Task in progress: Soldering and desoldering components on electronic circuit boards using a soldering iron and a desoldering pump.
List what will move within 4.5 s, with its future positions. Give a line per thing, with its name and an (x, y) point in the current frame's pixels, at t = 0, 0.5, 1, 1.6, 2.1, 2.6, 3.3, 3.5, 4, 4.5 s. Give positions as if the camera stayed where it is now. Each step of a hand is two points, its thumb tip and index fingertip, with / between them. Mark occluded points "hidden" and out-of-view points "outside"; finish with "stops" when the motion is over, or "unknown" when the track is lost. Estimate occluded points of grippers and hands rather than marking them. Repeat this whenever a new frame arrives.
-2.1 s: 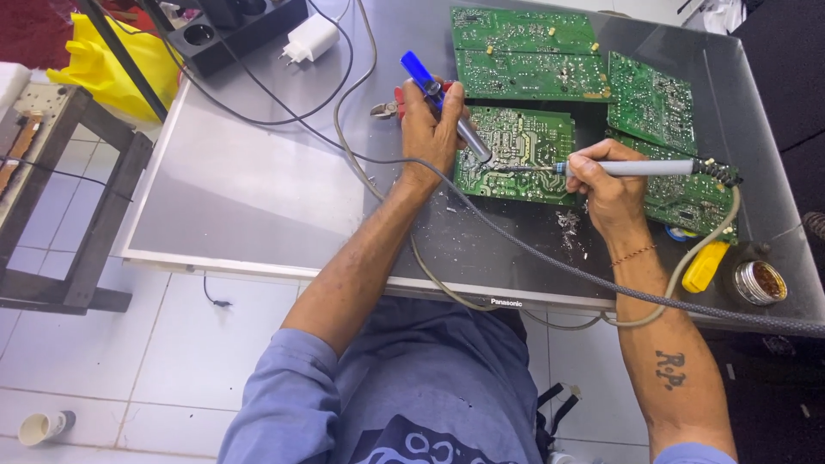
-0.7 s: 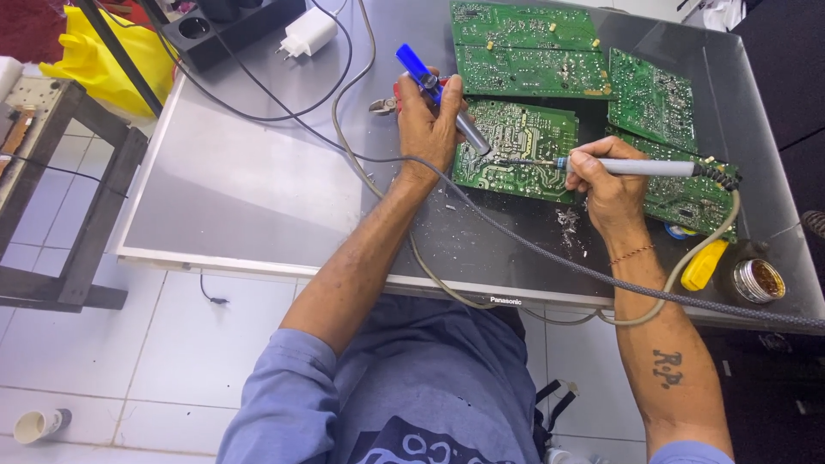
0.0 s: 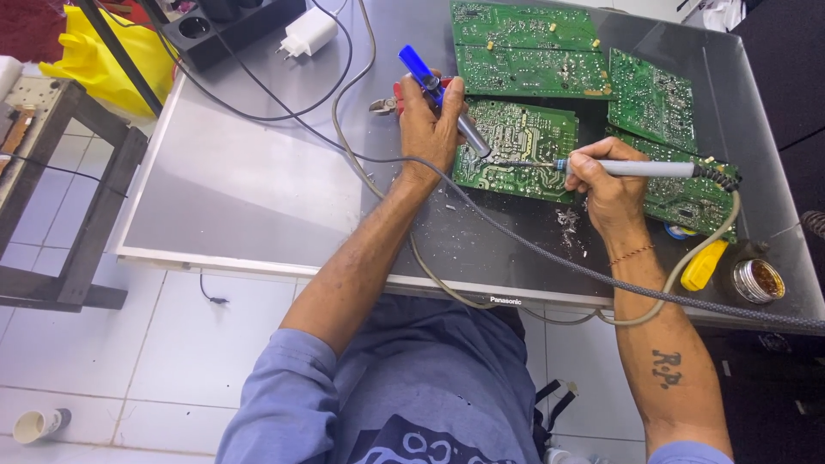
blue and silver desoldering pump: (445, 102) (444, 102) (445, 102) (448, 98) (453, 77) (447, 93) (454, 98) (454, 99) (442, 95) (447, 97)
left hand: (455, 83)/(441, 83) (454, 83)/(440, 82) (456, 83)/(441, 81) (453, 76)/(446, 72) (444, 44)/(458, 53) (459, 71)/(452, 77) (468, 78)/(460, 84) (467, 80)/(460, 85) (445, 72)/(443, 76) (454, 77)/(449, 80)

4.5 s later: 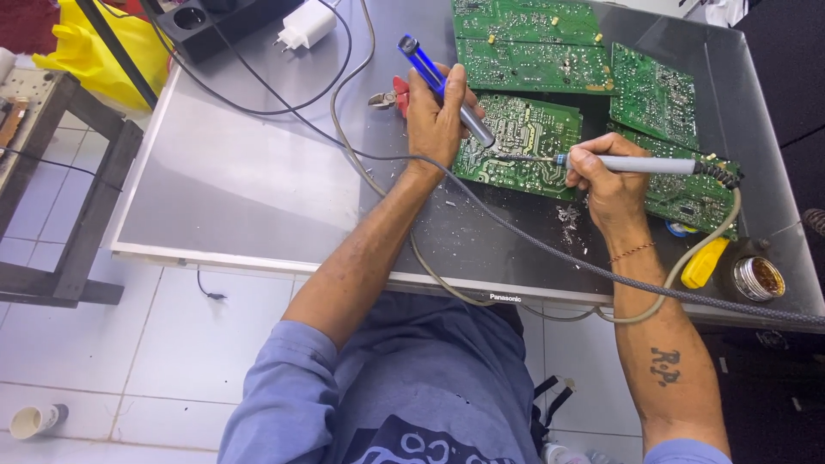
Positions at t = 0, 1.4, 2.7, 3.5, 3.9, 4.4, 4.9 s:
blue and silver desoldering pump: (447, 92) (461, 104) (458, 96) stops
left hand: (455, 71)/(449, 74) (470, 81)/(461, 90) stops
right hand: (574, 151)/(572, 154) (593, 140)/(591, 145) (582, 155)/(581, 159) stops

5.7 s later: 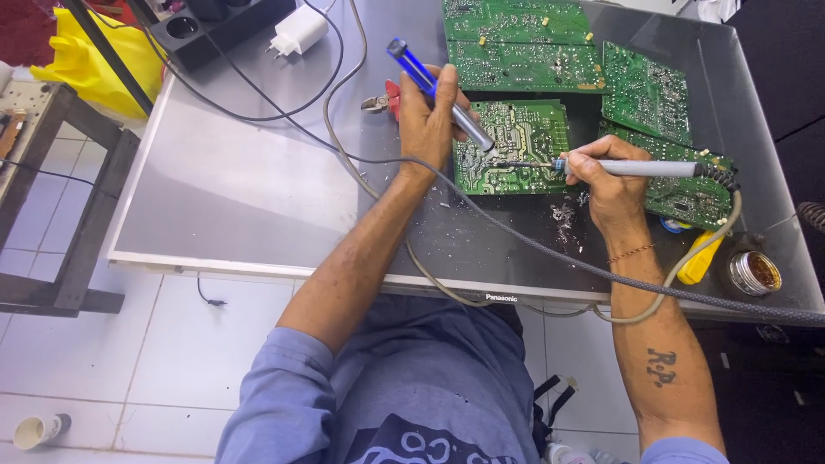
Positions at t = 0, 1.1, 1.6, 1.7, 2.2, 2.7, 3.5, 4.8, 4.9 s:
blue and silver desoldering pump: (443, 95) (447, 75) (454, 91) (452, 93) (455, 96) (456, 98) (433, 91) (444, 95) (443, 95)
left hand: (446, 72)/(443, 74) (444, 35)/(452, 40) (469, 78)/(457, 75) (466, 79)/(456, 77) (472, 82)/(459, 81) (473, 84)/(459, 83) (438, 70)/(431, 70) (452, 78)/(445, 81) (453, 78)/(445, 81)

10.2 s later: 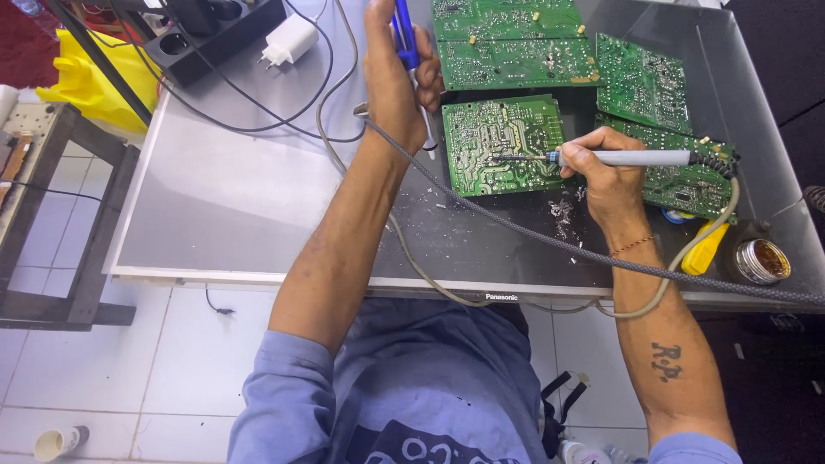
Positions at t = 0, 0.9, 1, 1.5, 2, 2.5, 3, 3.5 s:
blue and silver desoldering pump: (412, 71) (457, 73) (458, 73) (448, 80) (442, 91) stops
left hand: outside/(427, 50) (439, 15)/(474, 31) (442, 27)/(459, 7) (454, 63)/(454, 64) (447, 77)/(441, 75) stops

